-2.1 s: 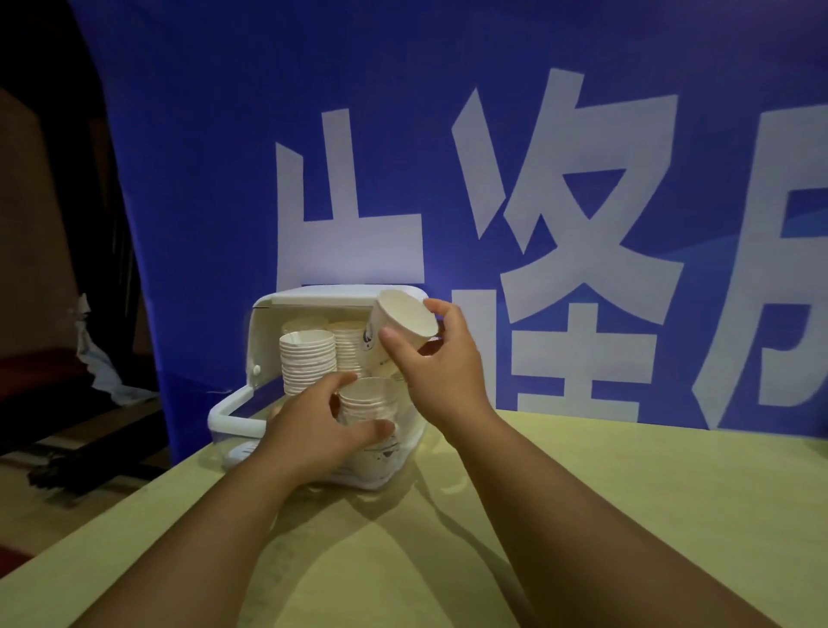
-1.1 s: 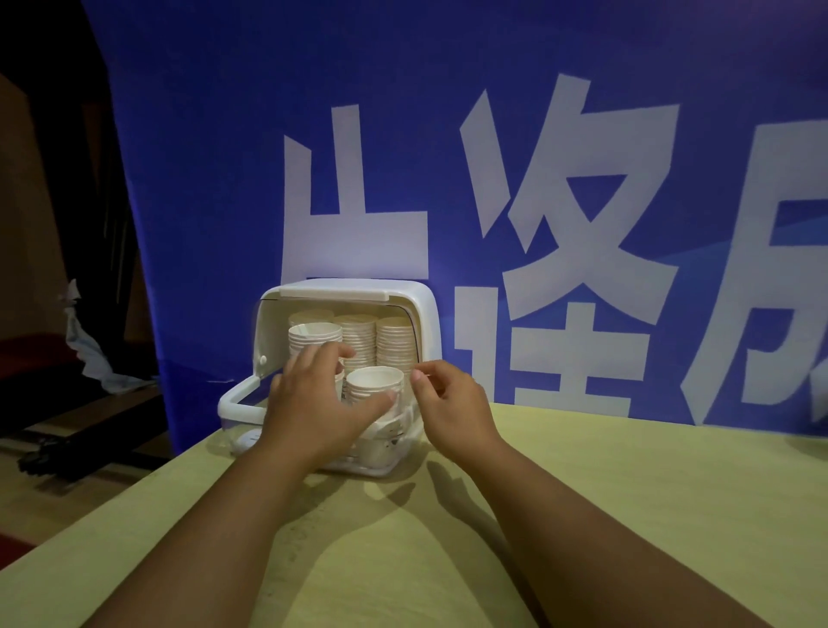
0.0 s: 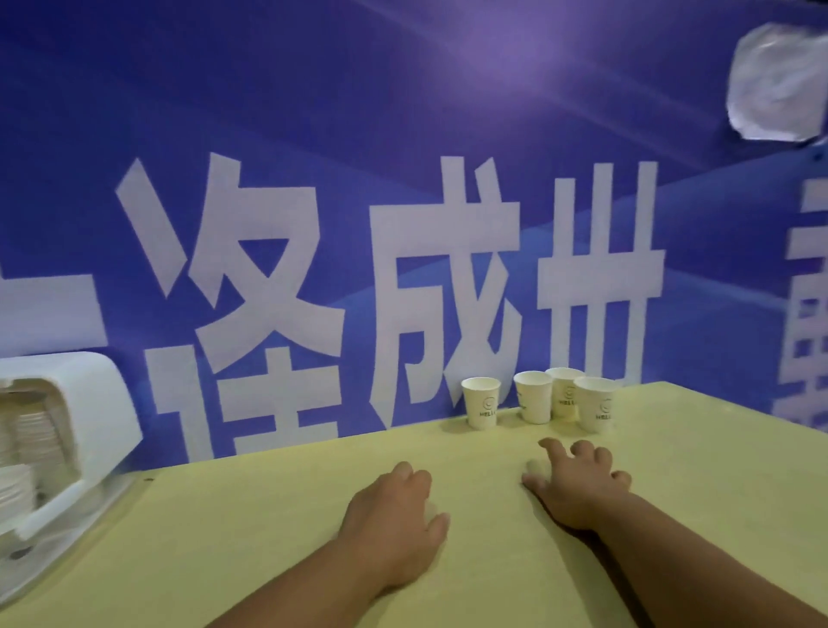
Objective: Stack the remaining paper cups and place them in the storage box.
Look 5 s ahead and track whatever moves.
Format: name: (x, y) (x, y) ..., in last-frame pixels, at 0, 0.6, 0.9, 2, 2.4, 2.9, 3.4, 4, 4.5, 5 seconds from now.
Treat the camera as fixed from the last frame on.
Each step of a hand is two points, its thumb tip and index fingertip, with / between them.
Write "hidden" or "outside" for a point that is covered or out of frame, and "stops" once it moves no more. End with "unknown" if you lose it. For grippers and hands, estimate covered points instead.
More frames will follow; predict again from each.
white paper cup: (481, 401) (488, 399) (488, 404) (129, 465) outside outside outside hidden hidden hidden
white paper cup: (596, 403) (598, 398) (587, 397) (202, 432) (84, 400) (66, 407) (32, 402) outside outside hidden
left hand: (449, 506)/(429, 495) (491, 439)/(485, 372) (487, 428)/(475, 401) (157, 479)/(101, 461) outside outside outside outside outside (50, 508)/(19, 538)
right hand: (520, 469)/(544, 438) (555, 411)/(601, 381) (572, 412)/(589, 412) (211, 426)/(239, 434) (104, 388)/(127, 405) (74, 394)/(119, 390) (23, 393)/(97, 361) outside/(28, 390) (37, 476)/(30, 453) (133, 485)/(126, 496)

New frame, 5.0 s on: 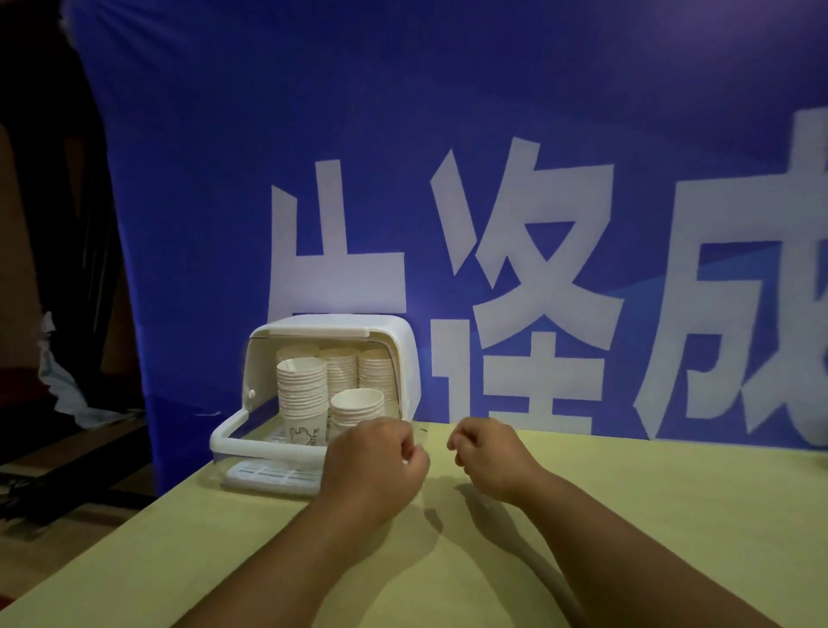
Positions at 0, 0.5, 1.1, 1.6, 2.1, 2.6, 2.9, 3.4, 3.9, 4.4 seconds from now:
white paper cup: outside outside outside outside (826, 428) (734, 459) (609, 450) (378, 375) (339, 364) (356, 401)
white paper cup: outside outside outside outside outside (810, 445) (677, 434) (450, 388) (402, 350) (406, 340)
left hand: (418, 439)/(402, 457) (637, 537)/(626, 545) outside outside outside (793, 493)/(731, 466) (665, 482)/(603, 432) (404, 374)/(356, 343) (350, 362)/(317, 331) (371, 408)/(343, 375)
right hand: (452, 435)/(445, 443) (739, 525)/(731, 515) outside outside outside (794, 466)/(826, 448) (654, 456)/(691, 446) (440, 382)/(471, 383) (398, 336)/(437, 322) (398, 330)/(438, 311)

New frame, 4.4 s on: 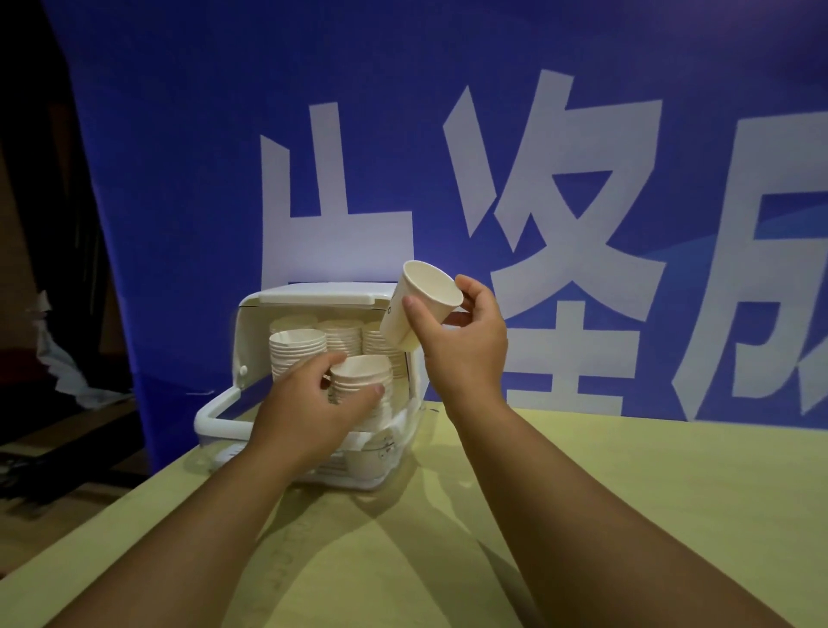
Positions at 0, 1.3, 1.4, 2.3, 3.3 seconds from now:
stack of paper cups: (365, 414) (354, 384) (355, 385) (347, 389) (347, 389)
left hand: (379, 384)/(345, 348) (342, 391)/(327, 365) (338, 392)/(333, 376) (334, 327)/(324, 272) (307, 391)/(294, 404)
right hand: (411, 291)/(458, 271) (380, 374)/(380, 358) (380, 384)/(378, 359) (390, 379)/(400, 316) (372, 352)/(397, 365)

